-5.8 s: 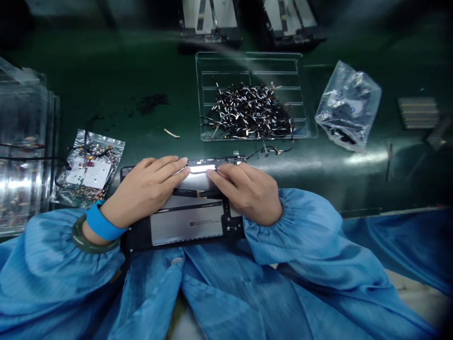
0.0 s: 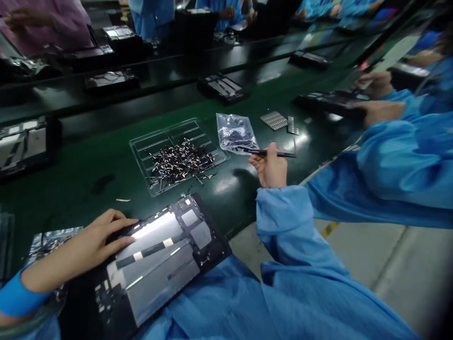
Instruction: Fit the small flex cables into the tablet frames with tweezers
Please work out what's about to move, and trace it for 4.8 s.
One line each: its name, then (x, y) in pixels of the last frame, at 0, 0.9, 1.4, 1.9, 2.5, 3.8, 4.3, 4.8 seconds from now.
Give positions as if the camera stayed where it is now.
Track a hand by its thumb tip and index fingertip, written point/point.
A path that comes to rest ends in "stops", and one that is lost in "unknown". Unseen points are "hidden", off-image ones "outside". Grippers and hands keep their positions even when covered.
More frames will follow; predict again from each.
black tablet frame with silver panel: (157, 262) (158, 259) (161, 262) (151, 267) (153, 264) (152, 273) stops
black tweezers: (271, 153) (256, 148) (208, 169) (158, 203) (164, 203) (173, 196) (126, 253) (144, 240)
thin black flex cable: hidden hidden hidden hidden hidden outside (111, 218) (121, 230)
left hand: (131, 237)/(134, 220) (142, 231)/(143, 224) (151, 231)/(152, 211) (150, 232)/(143, 234) (112, 246)/(107, 231) (39, 251)/(46, 255) (116, 238)/(125, 234) (121, 231)/(131, 230)
right hand: (273, 140)/(263, 151) (244, 147)/(246, 147) (194, 172)/(199, 172) (144, 206)/(154, 208) (146, 215)/(154, 213) (155, 205)/(161, 206) (121, 239)/(113, 235) (139, 229)/(137, 235)

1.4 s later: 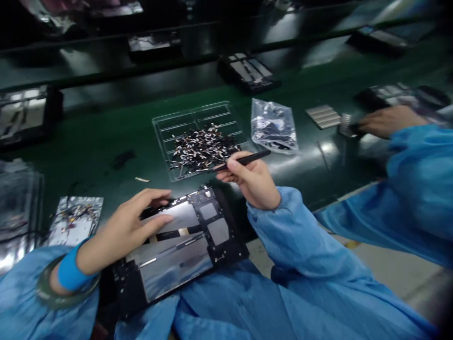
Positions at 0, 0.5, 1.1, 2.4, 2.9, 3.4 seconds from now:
black tablet frame with silver panel: (177, 249) (168, 253) (168, 249) (166, 257) stops
black tweezers: (243, 161) (181, 189) (185, 190) (198, 184) (144, 234) (163, 225)
thin black flex cable: hidden hidden hidden outside (131, 196) (141, 210)
left hand: (170, 216)/(171, 195) (169, 218)/(161, 218) (129, 223)/(125, 207) (63, 212)/(69, 217) (135, 217)/(142, 214) (141, 212)/(150, 212)
right hand: (227, 161)/(228, 162) (167, 191)/(175, 193) (165, 199)/(173, 198) (176, 191)/(181, 193) (140, 219)/(132, 213) (158, 213)/(155, 218)

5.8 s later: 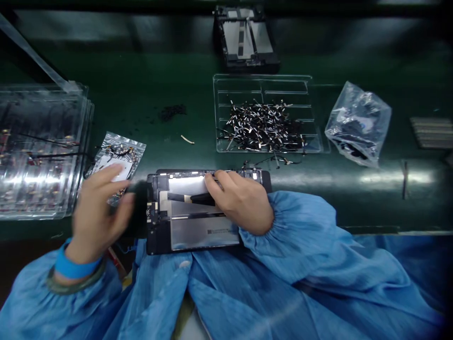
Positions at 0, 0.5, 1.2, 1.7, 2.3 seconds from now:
black tweezers: (202, 199) (205, 199) (211, 201) (210, 200) (244, 203)
left hand: (137, 196)/(141, 183) (192, 188)/(202, 185) (193, 190)/(210, 183) (193, 190)/(211, 184) (201, 185)/(217, 174)
right hand: (214, 185)/(209, 179) (219, 185)/(214, 182) (232, 189)/(222, 181) (233, 189)/(224, 181) (252, 189)/(245, 177)

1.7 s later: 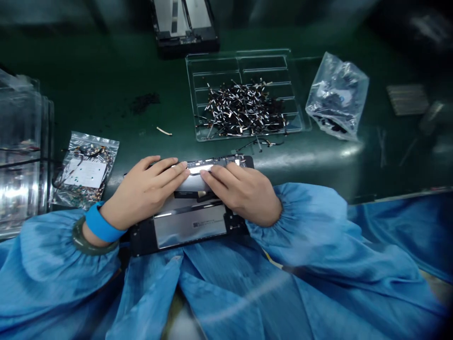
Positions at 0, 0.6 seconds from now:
black tweezers: (193, 195) (226, 193)
left hand: (174, 186)/(193, 177) (181, 180)/(198, 167)
right hand: (214, 180)/(205, 173) (233, 177)/(225, 166)

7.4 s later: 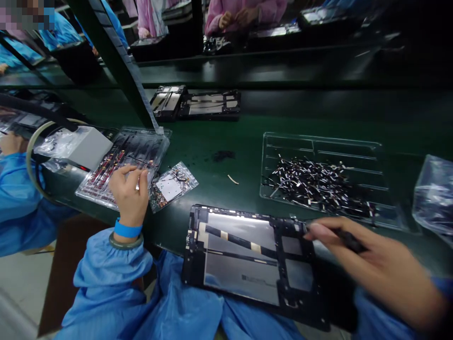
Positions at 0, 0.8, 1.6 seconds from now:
black tweezers: (341, 236) (236, 232) (232, 182)
thin black flex cable: (137, 184) (230, 194) (206, 193)
left hand: (147, 174)/(148, 175) (234, 209)/(237, 216) (213, 200)/(209, 199)
right hand: (300, 226)/(294, 229) (238, 209)/(231, 204) (235, 183)/(238, 177)

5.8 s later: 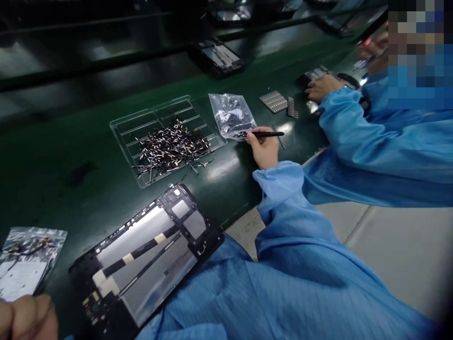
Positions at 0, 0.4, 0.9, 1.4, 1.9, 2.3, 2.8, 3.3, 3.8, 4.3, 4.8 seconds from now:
black tweezers: (262, 134) (260, 134) (246, 142) (132, 206) (138, 197) (149, 203) (113, 204) (100, 287) (164, 170) (148, 250) (146, 253)
thin black flex cable: hidden hidden hidden (93, 233) (70, 236) (50, 251) (81, 240) (84, 259) hidden hidden hidden
right hand: (246, 133)/(251, 133) (244, 135)/(249, 134) (226, 144)/(230, 144) (111, 222)/(126, 217) (116, 213)/(131, 210) (130, 220)/(135, 219) (96, 222)/(98, 222) (89, 271)/(107, 269) (143, 175)/(143, 184) (152, 226)/(141, 224) (146, 233)/(140, 226)

